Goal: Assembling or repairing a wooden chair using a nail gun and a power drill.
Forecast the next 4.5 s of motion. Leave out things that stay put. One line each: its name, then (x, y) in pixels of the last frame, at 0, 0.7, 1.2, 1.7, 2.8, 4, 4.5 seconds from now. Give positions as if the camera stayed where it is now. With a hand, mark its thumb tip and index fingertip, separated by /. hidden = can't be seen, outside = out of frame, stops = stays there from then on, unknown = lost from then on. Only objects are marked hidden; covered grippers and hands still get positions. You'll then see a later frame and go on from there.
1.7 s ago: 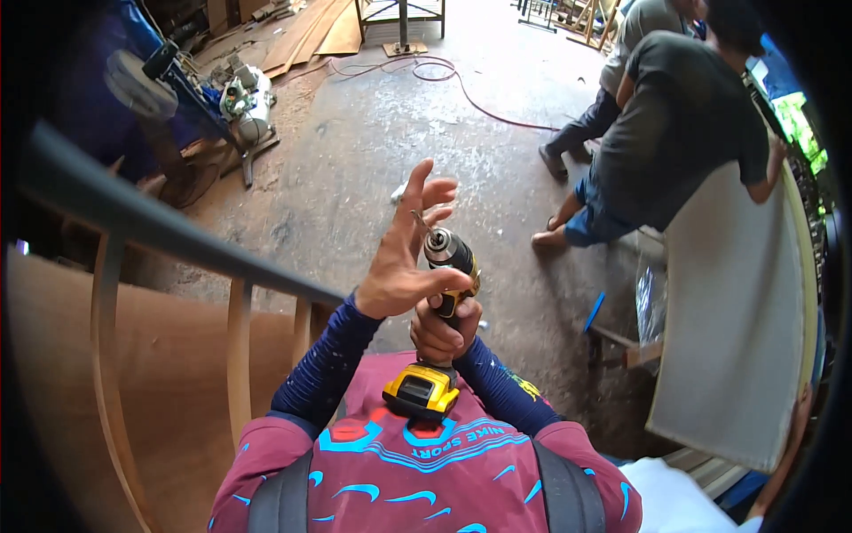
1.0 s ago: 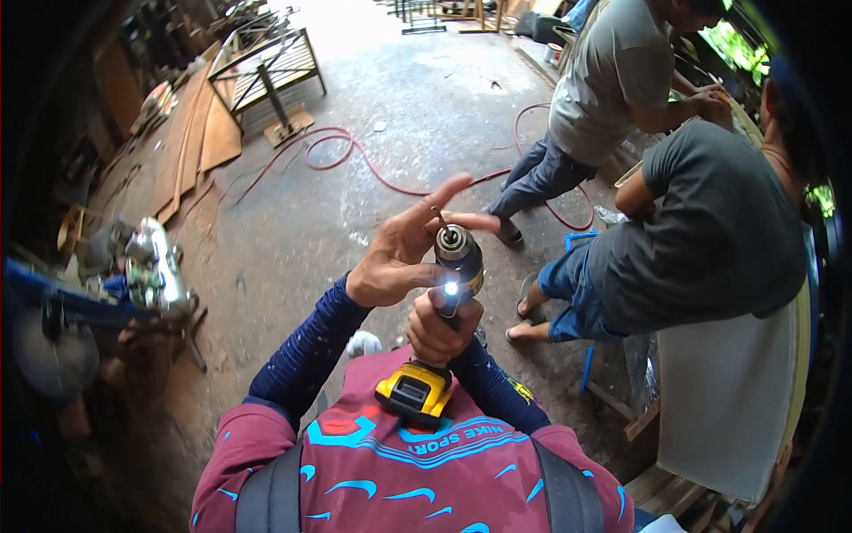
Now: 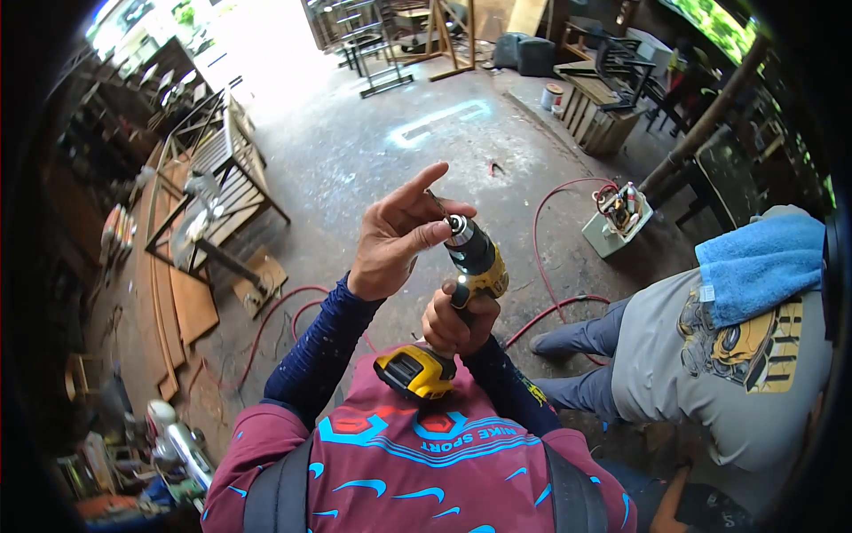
yellow and black cordless drill: (466, 290) (531, 57) (550, 48) (554, 41) (571, 34) (574, 40) (584, 34)
left hand: (452, 234)/(433, 159) (524, 28)/(503, 17) (541, 20)/(543, 25) (558, 18)/(565, 31) (589, 39)/(587, 47) (589, 38)/(586, 39) (600, 28)/(598, 31)
right hand: (481, 301)/(448, 283) (529, 72)/(513, 57) (538, 51)/(536, 46) (551, 49)/(554, 46) (577, 31)/(570, 33) (572, 46)/(578, 47) (584, 41)/(589, 42)

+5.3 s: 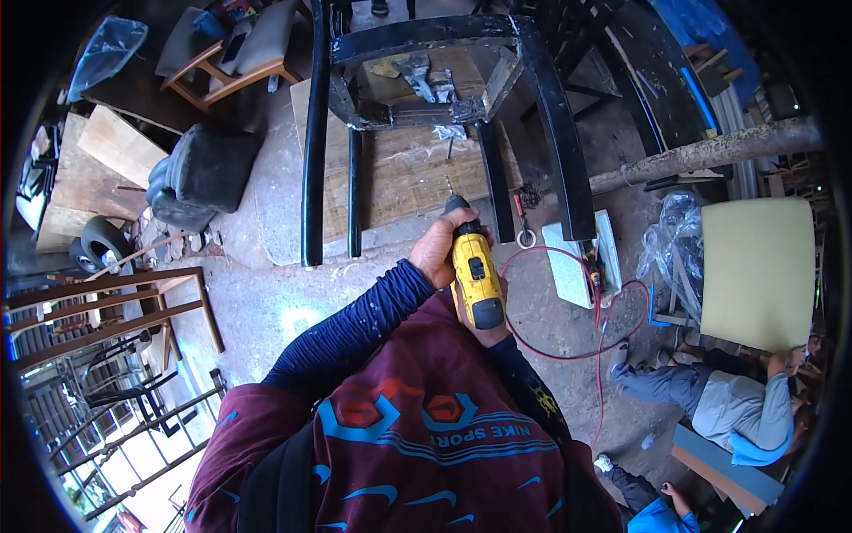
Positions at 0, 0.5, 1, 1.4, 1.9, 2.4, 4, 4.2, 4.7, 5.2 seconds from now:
yellow and black cordless drill: (475, 269) (466, 267) (474, 224) (457, 152) (438, 131) (451, 126) (471, 123) (486, 137) (492, 135) (498, 136)
left hand: (473, 207)/(479, 219) (470, 211)/(474, 222) (467, 73)/(459, 38) (524, 15)/(526, 13) (537, 21)/(537, 20) (531, 9)/(539, 21) (526, 23)/(535, 26) (527, 20)/(529, 22) (527, 23)/(538, 25) (527, 22)/(537, 24)
right hand: (456, 282)/(466, 270) (452, 278)/(462, 270) (491, 223)/(464, 216) (465, 149)/(451, 140) (407, 126)/(433, 122) (412, 111)/(430, 104) (438, 118)/(442, 112) (447, 121)/(450, 114) (482, 114)/(469, 111) (487, 116)/(471, 117)

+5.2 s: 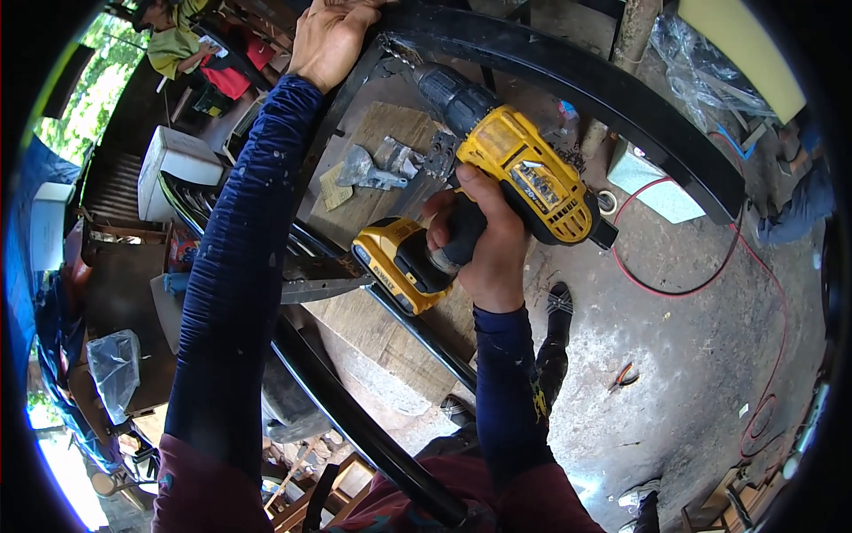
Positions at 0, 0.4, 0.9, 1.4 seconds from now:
yellow and black cordless drill: (503, 173) (484, 182) (485, 194) (508, 182)
right hand: (465, 164)/(450, 183) (423, 202)/(424, 182) (417, 210)/(423, 192) (436, 188)/(439, 184)

